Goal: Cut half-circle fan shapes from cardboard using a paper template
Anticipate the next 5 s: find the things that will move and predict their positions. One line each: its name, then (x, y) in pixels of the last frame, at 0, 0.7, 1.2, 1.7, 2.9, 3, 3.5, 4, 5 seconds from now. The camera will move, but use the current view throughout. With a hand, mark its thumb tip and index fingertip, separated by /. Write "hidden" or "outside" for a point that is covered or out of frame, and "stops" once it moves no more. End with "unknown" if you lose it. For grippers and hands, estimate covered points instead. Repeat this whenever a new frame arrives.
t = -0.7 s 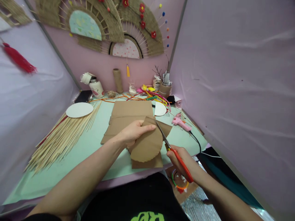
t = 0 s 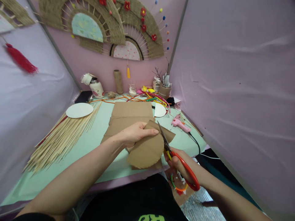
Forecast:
red and yellow scissors: (172, 155) (173, 152) (172, 151) (172, 151) (173, 153) (174, 153) (175, 152) (175, 152) (178, 151)
left hand: (161, 132)/(160, 135) (163, 132)/(162, 136) (162, 126)/(160, 132) (157, 126)/(157, 132) (161, 132)/(160, 137) (162, 132)/(160, 138) (162, 133)/(158, 139) (161, 127)/(158, 134) (165, 130)/(158, 137)
right hand: (172, 156)/(169, 163) (166, 152)/(176, 161) (169, 151)/(173, 159) (172, 153)/(169, 159) (168, 154)/(174, 161) (168, 154)/(175, 162) (168, 152)/(178, 161) (168, 153)/(178, 160) (171, 152)/(181, 161)

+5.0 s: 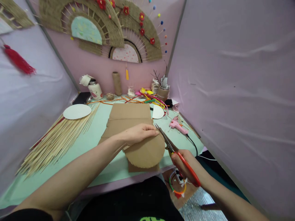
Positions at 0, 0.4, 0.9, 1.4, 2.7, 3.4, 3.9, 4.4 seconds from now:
red and yellow scissors: (175, 153) (175, 148) (158, 133) (147, 132) (157, 135) (154, 130) (159, 135) (167, 141)
half-circle cardboard piece: (147, 150) (145, 149) (137, 127) (130, 126) (120, 127) (80, 141) (76, 142) (77, 138)
left hand: (161, 132)/(155, 139) (156, 130)/(154, 136) (124, 118)/(129, 116) (114, 122)/(119, 118) (118, 128)/(118, 129) (77, 140)/(74, 135) (70, 140)/(67, 134) (72, 137)/(68, 131)
right hand: (168, 154)/(178, 163) (168, 147)/(176, 157) (146, 137)/(154, 137) (134, 136)/(144, 134) (144, 137)/(153, 138) (152, 136)/(155, 135) unknown

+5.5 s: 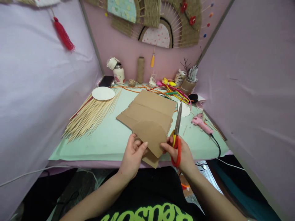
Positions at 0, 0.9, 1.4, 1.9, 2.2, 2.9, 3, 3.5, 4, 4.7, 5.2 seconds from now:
red and yellow scissors: (177, 139) (169, 120) (139, 123) (144, 123) (145, 124) (173, 130) (167, 130) (150, 137) (160, 131) stops
half-circle cardboard piece: (151, 136) (151, 136) (131, 144) (133, 143) (134, 144) (143, 141) (146, 141) (144, 143) (144, 141) (120, 126) (101, 122)
left hand: (147, 142)/(141, 134) (132, 146)/(133, 142) (129, 144)/(131, 138) (132, 145)/(130, 139) (133, 145)/(131, 139) (131, 145)/(128, 139) (131, 146)/(128, 140) (131, 145)/(128, 141) (123, 146)/(114, 151) (116, 130)/(110, 127) (115, 145)/(107, 137)
right hand: (162, 142)/(172, 143) (162, 131)/(167, 128) (140, 133)/(141, 130) (143, 132)/(145, 128) (143, 132)/(146, 128) (164, 132)/(164, 133) (159, 133)/(158, 132) (151, 142)/(154, 143) (155, 135)/(154, 133) stops

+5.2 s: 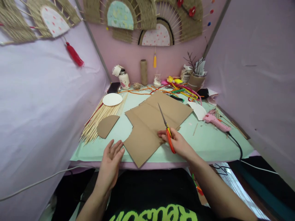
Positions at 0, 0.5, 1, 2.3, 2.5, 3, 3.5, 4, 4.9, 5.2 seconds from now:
red and yellow scissors: (167, 131) (170, 129) (180, 143) (164, 150) (164, 149) (166, 151) (167, 151) (162, 150) (165, 148) (162, 148)
large creased cardboard sheet: (153, 122) (155, 121) (136, 100) (141, 90) (142, 91) (145, 94) (144, 92) (144, 92) (150, 87) (148, 95)
left hand: (123, 146)/(115, 139) (147, 145)/(145, 138) (126, 136)/(122, 126) (118, 141)/(117, 126) (119, 141)/(119, 127) (120, 143)/(120, 128) (120, 143)/(120, 129) (121, 148)/(121, 131) (115, 136)/(116, 127) (116, 135)/(113, 124)
right hand: (161, 134)/(160, 133) (162, 132)/(162, 132) (173, 149)/(175, 150) (162, 159)/(158, 154) (162, 161)/(160, 156) (163, 156)/(170, 163) (162, 155)/(174, 163) (161, 152)/(163, 161) (159, 152)/(171, 158) (159, 149)/(163, 160)

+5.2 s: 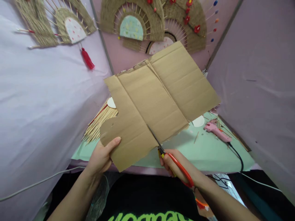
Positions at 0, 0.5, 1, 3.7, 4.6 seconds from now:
red and yellow scissors: (164, 153) (164, 151) (166, 155) (180, 154) (159, 134)
large creased cardboard sheet: (154, 101) (156, 101) (162, 98) (133, 66) (141, 77)
left hand: (121, 136)/(118, 126) (119, 135)/(116, 124) (121, 136)/(121, 127) (125, 90)/(124, 107) (146, 107)/(149, 107)
right hand: (162, 154)/(164, 166) (157, 150)/(164, 163) (160, 153)/(169, 167) (186, 161)/(176, 165) (156, 134)/(152, 141)

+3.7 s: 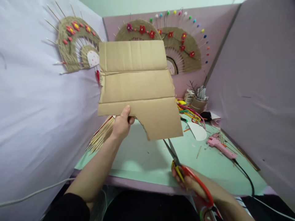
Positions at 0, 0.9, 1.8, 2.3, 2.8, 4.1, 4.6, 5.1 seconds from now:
red and yellow scissors: (180, 168) (160, 146) (161, 146) (162, 144) (166, 143) (187, 150) (180, 157) (171, 161)
large creased cardboard sheet: (137, 86) (144, 94) (149, 100) (148, 95) (153, 100) (160, 113) (160, 130) (157, 141)
left hand: (130, 105)/(128, 119) (148, 120)/(150, 120) (155, 124)/(154, 122) (155, 124)/(155, 124) (156, 128)/(158, 129) (139, 121)/(140, 120) (143, 128)/(144, 127) (140, 150)/(145, 145)
right hand: (185, 175)/(176, 180) (156, 145)/(153, 153) (157, 142)/(156, 151) (157, 139)/(159, 151) (159, 137)/(160, 150) (186, 158)/(194, 165) (176, 151)/(190, 174) (168, 152)/(178, 176)

